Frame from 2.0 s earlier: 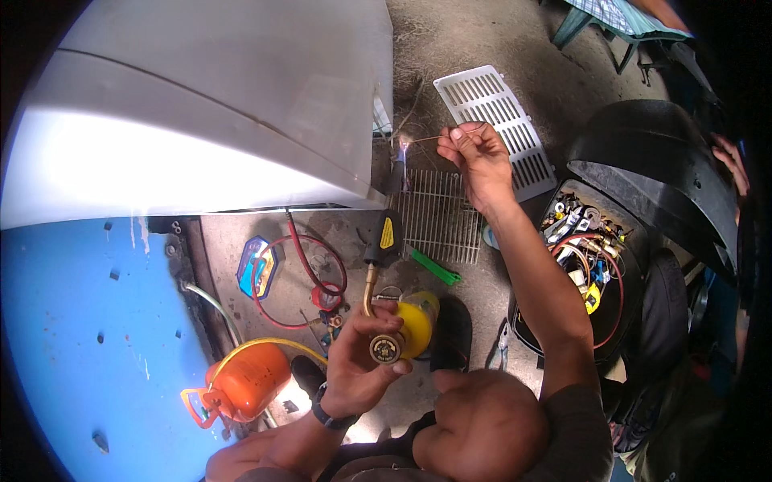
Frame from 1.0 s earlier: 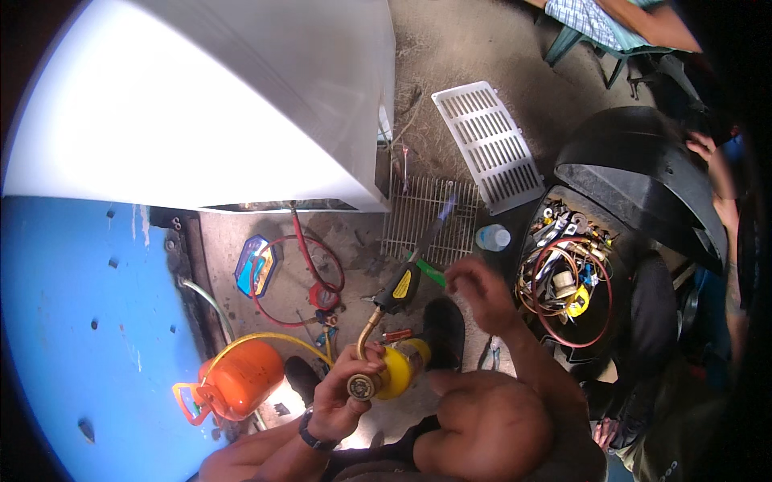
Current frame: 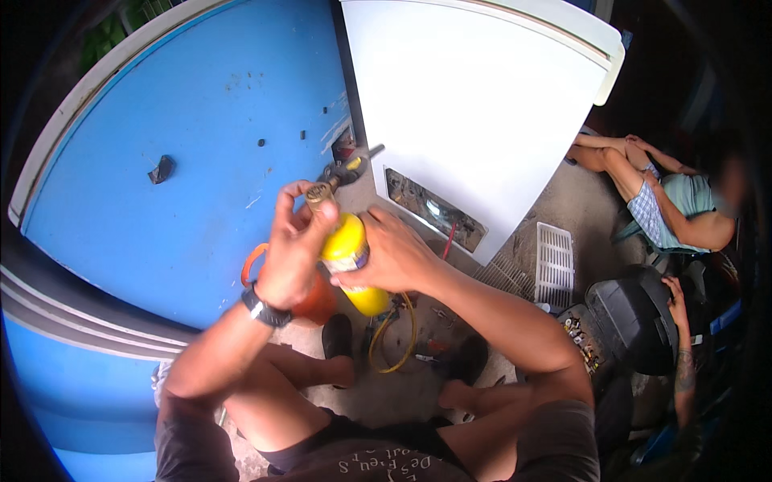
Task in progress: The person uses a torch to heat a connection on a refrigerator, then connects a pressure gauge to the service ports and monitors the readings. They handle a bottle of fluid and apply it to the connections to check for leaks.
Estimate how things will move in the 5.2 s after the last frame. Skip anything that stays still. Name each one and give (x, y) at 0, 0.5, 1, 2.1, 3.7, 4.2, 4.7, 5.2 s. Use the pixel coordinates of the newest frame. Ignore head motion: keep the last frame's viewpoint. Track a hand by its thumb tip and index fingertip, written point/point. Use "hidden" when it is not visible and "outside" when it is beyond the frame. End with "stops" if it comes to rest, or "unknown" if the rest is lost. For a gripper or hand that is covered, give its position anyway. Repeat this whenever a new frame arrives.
gas torch with yellow cylinder: (347, 251) (331, 198) (340, 206) (334, 209) stops
left hand: (324, 204)/(320, 186) (313, 150)/(319, 150) (330, 169)/(334, 169) (322, 188)/(319, 180) outside unknown
right hand: (339, 280)/(358, 223) (319, 204)/(327, 177) (340, 218)/(351, 195) (444, 325)/(441, 309) (445, 362)/(453, 350) (459, 371)/(454, 352) (467, 376)/(467, 361) (444, 354)/(448, 349)

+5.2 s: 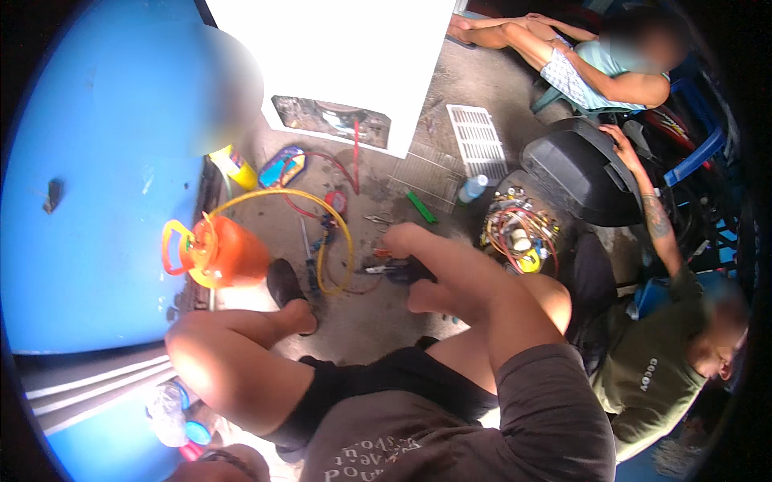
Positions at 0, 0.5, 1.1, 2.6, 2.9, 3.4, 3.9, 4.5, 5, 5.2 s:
red pressure gauge with hoses: (334, 205) (340, 207) (340, 174) (318, 133) (330, 117) (310, 123) (312, 130) (330, 135) (346, 139) (353, 141)
left hand: outside (301, 318)/(299, 280) (304, 202)/(300, 179) (328, 164)/(333, 149) (351, 152)/(350, 133) (314, 156)/(324, 142) (325, 179)/(332, 172) (219, 242)/(213, 233) (245, 199)/(248, 190) (320, 179)/(326, 168)
right hand: (394, 258)/(395, 252) (334, 233)/(348, 220) (334, 204)/(344, 192) (327, 195)/(365, 160) (336, 144)/(377, 128) (345, 188)/(367, 142) (325, 195)/(342, 163) (329, 206)/(338, 161) (341, 216)/(365, 180) (340, 209)/(346, 166)

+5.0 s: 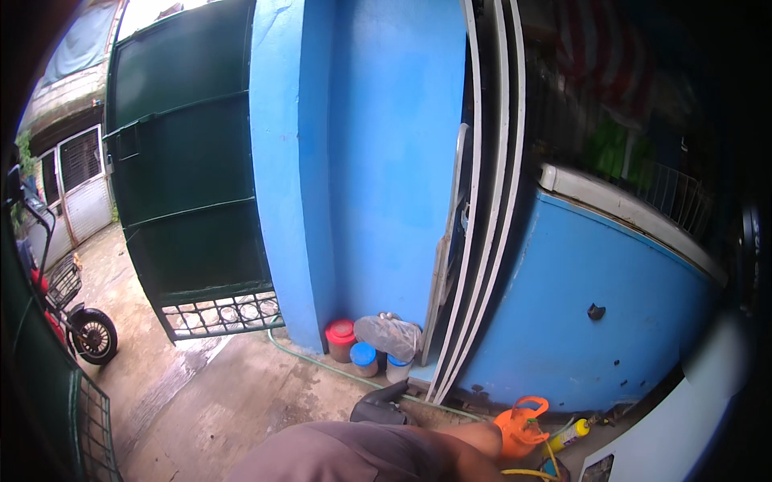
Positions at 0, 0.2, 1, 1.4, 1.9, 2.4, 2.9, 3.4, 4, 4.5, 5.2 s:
left hand: (560, 457)/(564, 458) outside outside outside outside outside outside stops

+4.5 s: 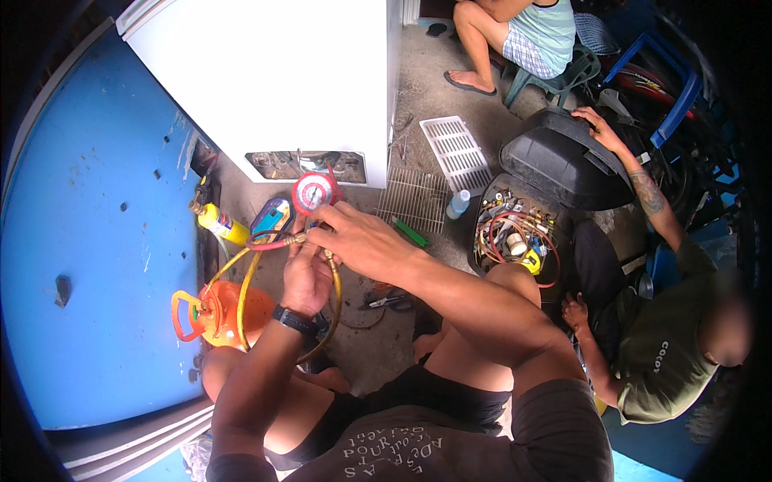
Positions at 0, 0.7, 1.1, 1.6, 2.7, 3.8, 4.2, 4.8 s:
red pressure gauge with hoses: (314, 195) (313, 198) (313, 199) (312, 200) (316, 197) (330, 197) (327, 202) (305, 199)
left hand: (314, 236)/(305, 214) (312, 238)/(304, 216) (311, 237)/(305, 215) (310, 236)/(305, 216) (291, 232)/(317, 220) (331, 260)/(335, 244) (336, 259)/(331, 235) (312, 244)/(308, 227)
right hand: (330, 248)/(319, 238) (327, 248)/(318, 238) (328, 248)/(316, 237) (327, 248)/(320, 237) (305, 235)/(321, 212) (304, 247)/(314, 222) (317, 233)/(325, 218) (309, 220)/(331, 202)

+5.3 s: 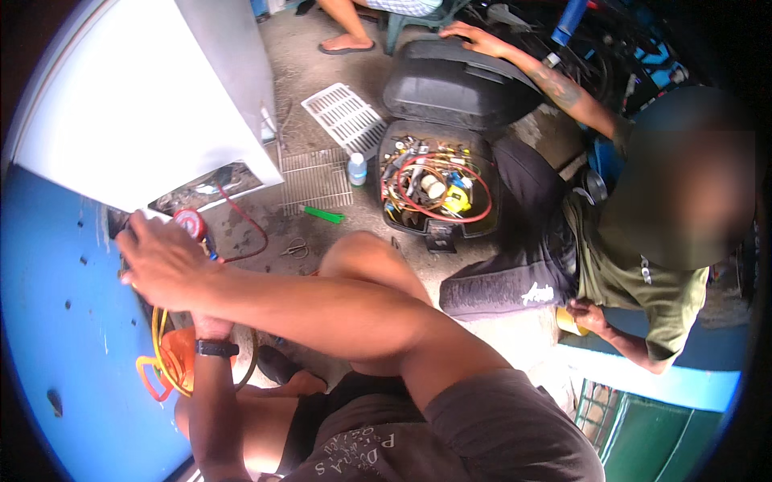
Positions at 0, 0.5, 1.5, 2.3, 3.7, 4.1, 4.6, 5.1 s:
red pressure gauge with hoses: (189, 225) (179, 235) (155, 258) (170, 237) (199, 182) (171, 225) (171, 224) (204, 222)
left hand: (187, 280)/(207, 259) (187, 283)/(201, 272) (153, 293)/(178, 277) (169, 275)/(193, 258) (209, 219)/(225, 220) (188, 257)/(207, 235) (176, 267)/(188, 253) (224, 267)/(209, 270)
right hand: (132, 280)/(135, 243) (160, 290)/(153, 277) (189, 208)/(179, 239) (201, 246)/(186, 217) (206, 177)/(209, 195) (172, 219)/(179, 238) (198, 207)/(197, 219) (204, 200)/(196, 226)

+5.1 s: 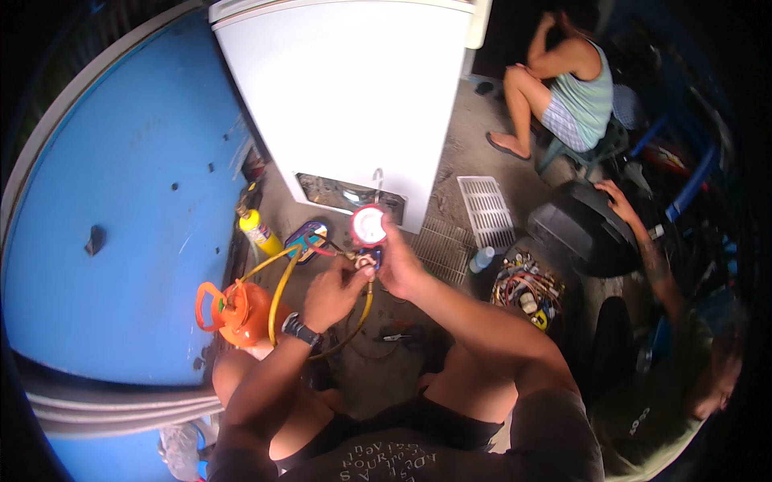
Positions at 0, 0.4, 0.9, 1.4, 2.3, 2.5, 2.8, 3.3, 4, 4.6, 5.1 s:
red pressure gauge with hoses: (370, 229) (362, 240) (372, 238) (365, 242) (362, 238) (342, 247) (318, 246) (320, 247) (311, 251) (316, 249) (324, 237)
left hand: (366, 273)/(344, 265) (374, 285)/(356, 262) (381, 287)/(369, 266) (378, 290)/(364, 271) (371, 280)/(355, 265) (352, 284)/(337, 272) (336, 284)/(319, 275) (332, 289)/(313, 274) (325, 292)/(305, 277) (324, 289)/(310, 277) (330, 273)/(322, 268)
right hand: (386, 214)/(358, 226) (384, 224)/(353, 235) (397, 222)/(361, 233) (392, 224)/(355, 236) (378, 227)/(356, 232) (367, 237)/(345, 243) (392, 252)/(397, 234) (399, 223)/(406, 203) (395, 224)/(407, 203) (396, 228)/(401, 207) (389, 222)/(396, 212)

